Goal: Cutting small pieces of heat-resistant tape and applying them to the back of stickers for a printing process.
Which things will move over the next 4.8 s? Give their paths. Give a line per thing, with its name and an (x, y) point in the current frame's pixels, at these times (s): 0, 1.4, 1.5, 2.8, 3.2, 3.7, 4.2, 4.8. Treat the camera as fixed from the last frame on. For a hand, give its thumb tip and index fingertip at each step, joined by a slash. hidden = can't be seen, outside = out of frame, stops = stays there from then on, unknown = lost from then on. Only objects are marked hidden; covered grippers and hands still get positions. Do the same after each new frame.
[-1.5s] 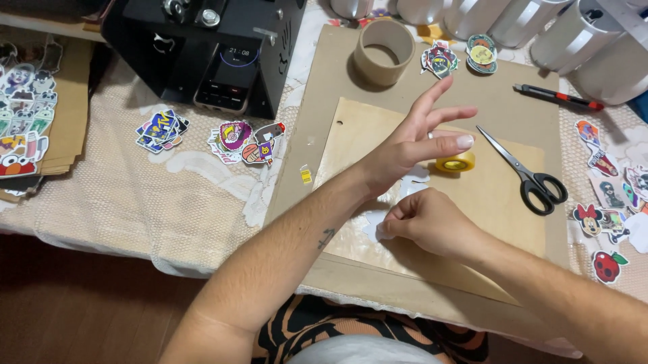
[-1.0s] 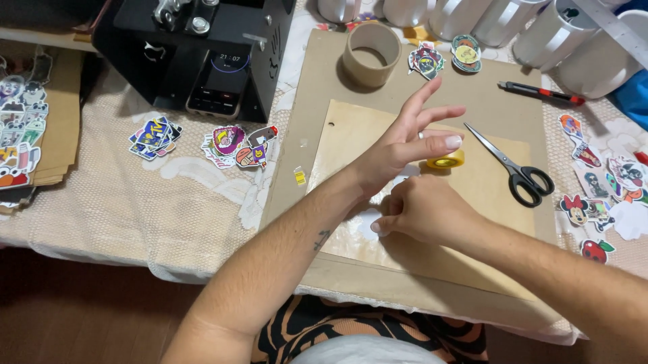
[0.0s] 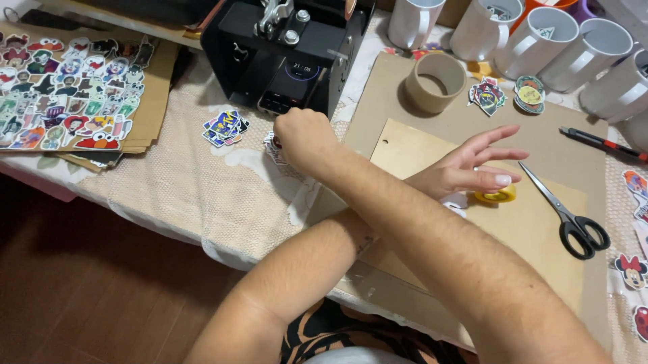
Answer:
yellow tape roll: (494, 192) (529, 201) (529, 201) (523, 205) (522, 205) (520, 205) (517, 202) (509, 200)
magenta cartoon sticker: (292, 140) (292, 140) (292, 140) (497, 273) (494, 274) (494, 274) (457, 317) (553, 296)
Minnie Mouse sticker: hidden (428, 239) (428, 239) (428, 239) (428, 239) (428, 239) (428, 239) (437, 271)
left hand: (511, 186)/(519, 128) (497, 183)/(531, 149) (501, 183)/(534, 149) (503, 192)/(524, 143) (504, 193)/(525, 143) (502, 190)/(522, 140) stops
right hand: (291, 146)/(290, 138) (535, 160)/(529, 145) (529, 158)/(522, 149) (502, 274)/(498, 283) (501, 272)/(503, 271) (524, 264)/(518, 262) (470, 357)/(453, 334) (388, 308)/(395, 264)

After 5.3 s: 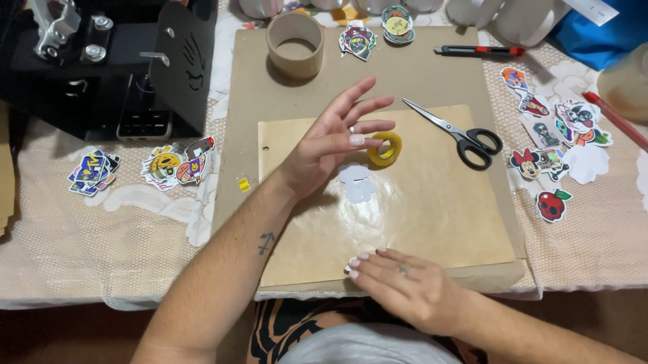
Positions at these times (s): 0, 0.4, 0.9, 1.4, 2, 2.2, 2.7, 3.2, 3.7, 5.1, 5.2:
yellow tape roll: (384, 149) (389, 147) (389, 148) (387, 148) (392, 150) (393, 152) (395, 154) (399, 152) (388, 158) (372, 176) (371, 177)
magenta cartoon sticker: (527, 167) (580, 129) (565, 138) stops
Minnie Mouse sticker: (353, 267) (542, 119) (538, 128) stops
beer mugs sticker: (357, 183) (357, 183) (357, 183) (356, 217) (382, 272) (410, 252) (478, 203) (539, 159) stops
left hand: (360, 141)/(374, 82) (361, 140)/(376, 80) (360, 141)/(374, 80) (361, 143)/(376, 82) (363, 144)/(380, 82) (363, 147)/(379, 83) (365, 151)/(383, 86) (372, 160)/(385, 83) (384, 139)/(380, 95) (381, 137)/(378, 143) (380, 138)/(377, 143)
right hand: (378, 295)/(355, 276) (565, 108)/(563, 101) (550, 109)/(548, 108) (355, 296)/(354, 245) (411, 320)/(389, 301) (489, 225)/(485, 219) (434, 151)/(438, 134) (407, 133)/(408, 131) (403, 136)/(408, 141) (483, 159)/(469, 130) (485, 163)/(474, 134)

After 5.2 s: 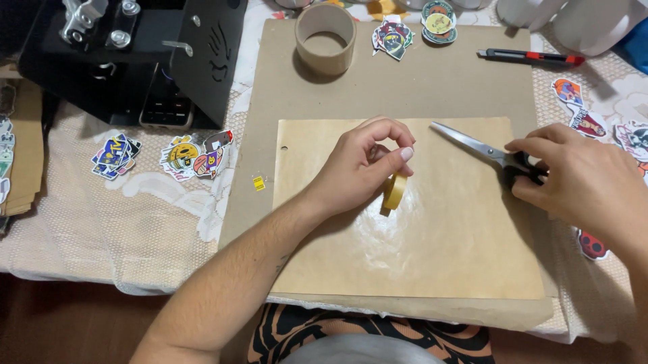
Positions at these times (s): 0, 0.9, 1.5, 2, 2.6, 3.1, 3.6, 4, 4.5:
yellow tape roll: (394, 191) (393, 193) (405, 173) (402, 180) (388, 185) (400, 183) (392, 183) (384, 189) (390, 191)
black-handled scissors: (502, 158) (491, 192) (491, 190) (491, 188) (508, 191) (433, 183) (422, 180) (490, 208) (484, 205)
left hand: (408, 150)/(405, 155) (409, 150)/(407, 154) (405, 162)/(409, 119) (406, 163)/(403, 99) (400, 155)/(392, 86) (403, 155)/(376, 85) (396, 144)/(377, 81) (395, 146)/(371, 80) (398, 151)/(377, 82)
right hand: (523, 184)/(514, 150) (497, 232)/(487, 201) (496, 228)/(490, 198) (494, 225)/(487, 192) (478, 226)/(489, 198) (385, 206)/(412, 174) (382, 207)/(412, 195) (474, 249)/(480, 225) (476, 248)/(479, 214)

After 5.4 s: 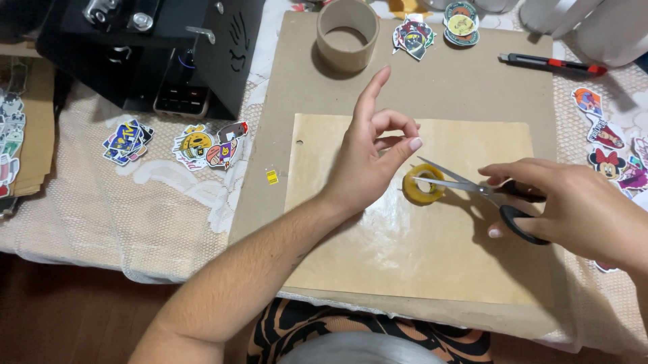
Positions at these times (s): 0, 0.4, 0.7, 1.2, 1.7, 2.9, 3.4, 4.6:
black-handled scissors: (484, 190) (469, 187) stops
basketball and purple jersey sticker: (222, 153) (222, 153) (222, 153) (222, 153) (222, 153) (271, 177) (360, 241) (372, 229)
narrow rectangular sticker: hidden hidden hidden hidden hidden (284, 166) hidden (381, 184)
left hand: (418, 140)/(383, 72) (416, 166)/(389, 97) (387, 195)/(359, 119) (356, 194)/(328, 123) (351, 201)/(323, 127) (277, 212)/(264, 196) (360, 277)/(360, 275) (362, 240)/(321, 162)
right hand: (498, 228)/(484, 172) (479, 179)/(480, 165) (429, 195)/(425, 173) (408, 186)/(412, 161) (387, 183)/(381, 183) (385, 205)/(377, 182) (380, 232)/(370, 219) (380, 248)/(383, 255)

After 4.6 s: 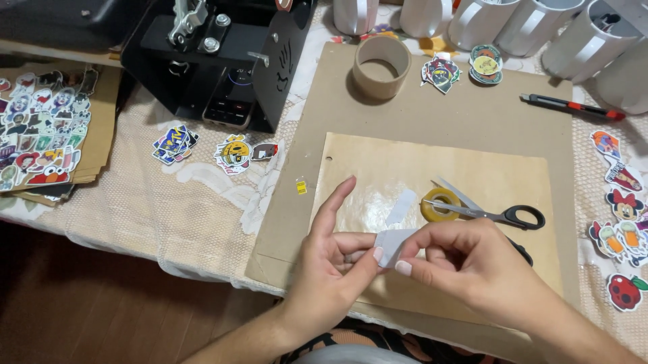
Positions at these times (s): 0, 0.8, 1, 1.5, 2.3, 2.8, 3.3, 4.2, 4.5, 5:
yellow smiley sticker: (235, 153) (235, 153) (235, 153) (235, 153) (235, 153) (236, 147) (336, 193) (389, 222) (388, 222) (384, 216)
basketball and purple jersey sticker: (393, 246) (393, 245) (394, 240) (468, 159) stops
left hand: (384, 254)/(351, 179) (380, 263)/(345, 192) (378, 252)/(345, 186) (358, 271)/(385, 219) (346, 238)/(341, 191) (243, 164)/(238, 157) (327, 202)/(323, 187) (384, 237)/(389, 213) (387, 231)/(389, 212) (381, 223)/(378, 205)
right hand: (399, 263)/(401, 271) (402, 246)/(420, 215) (419, 227)/(414, 233) (456, 183)/(454, 173) (418, 225)/(421, 228) (416, 195)/(415, 196) (398, 232)/(396, 230) (396, 226)/(397, 231) (397, 225)/(397, 230) (397, 219)/(398, 220)

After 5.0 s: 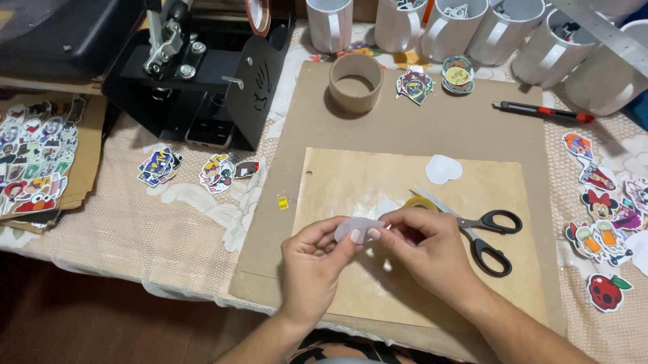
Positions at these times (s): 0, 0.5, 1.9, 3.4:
yellow tape roll: (420, 208) hidden (416, 207) (433, 193)
black-handled scissors: (465, 223) (465, 223) (482, 201) (462, 205)
yellow smiley sticker: (358, 230) (362, 226) (448, 141) (448, 141)
left hand: (358, 237)/(355, 219) (349, 235)/(348, 203) (413, 202)/(429, 178) (422, 185)/(424, 175)
right hand: (373, 232)/(376, 232) (394, 218)/(379, 225) (479, 217)/(481, 214) (431, 220)/(435, 205)

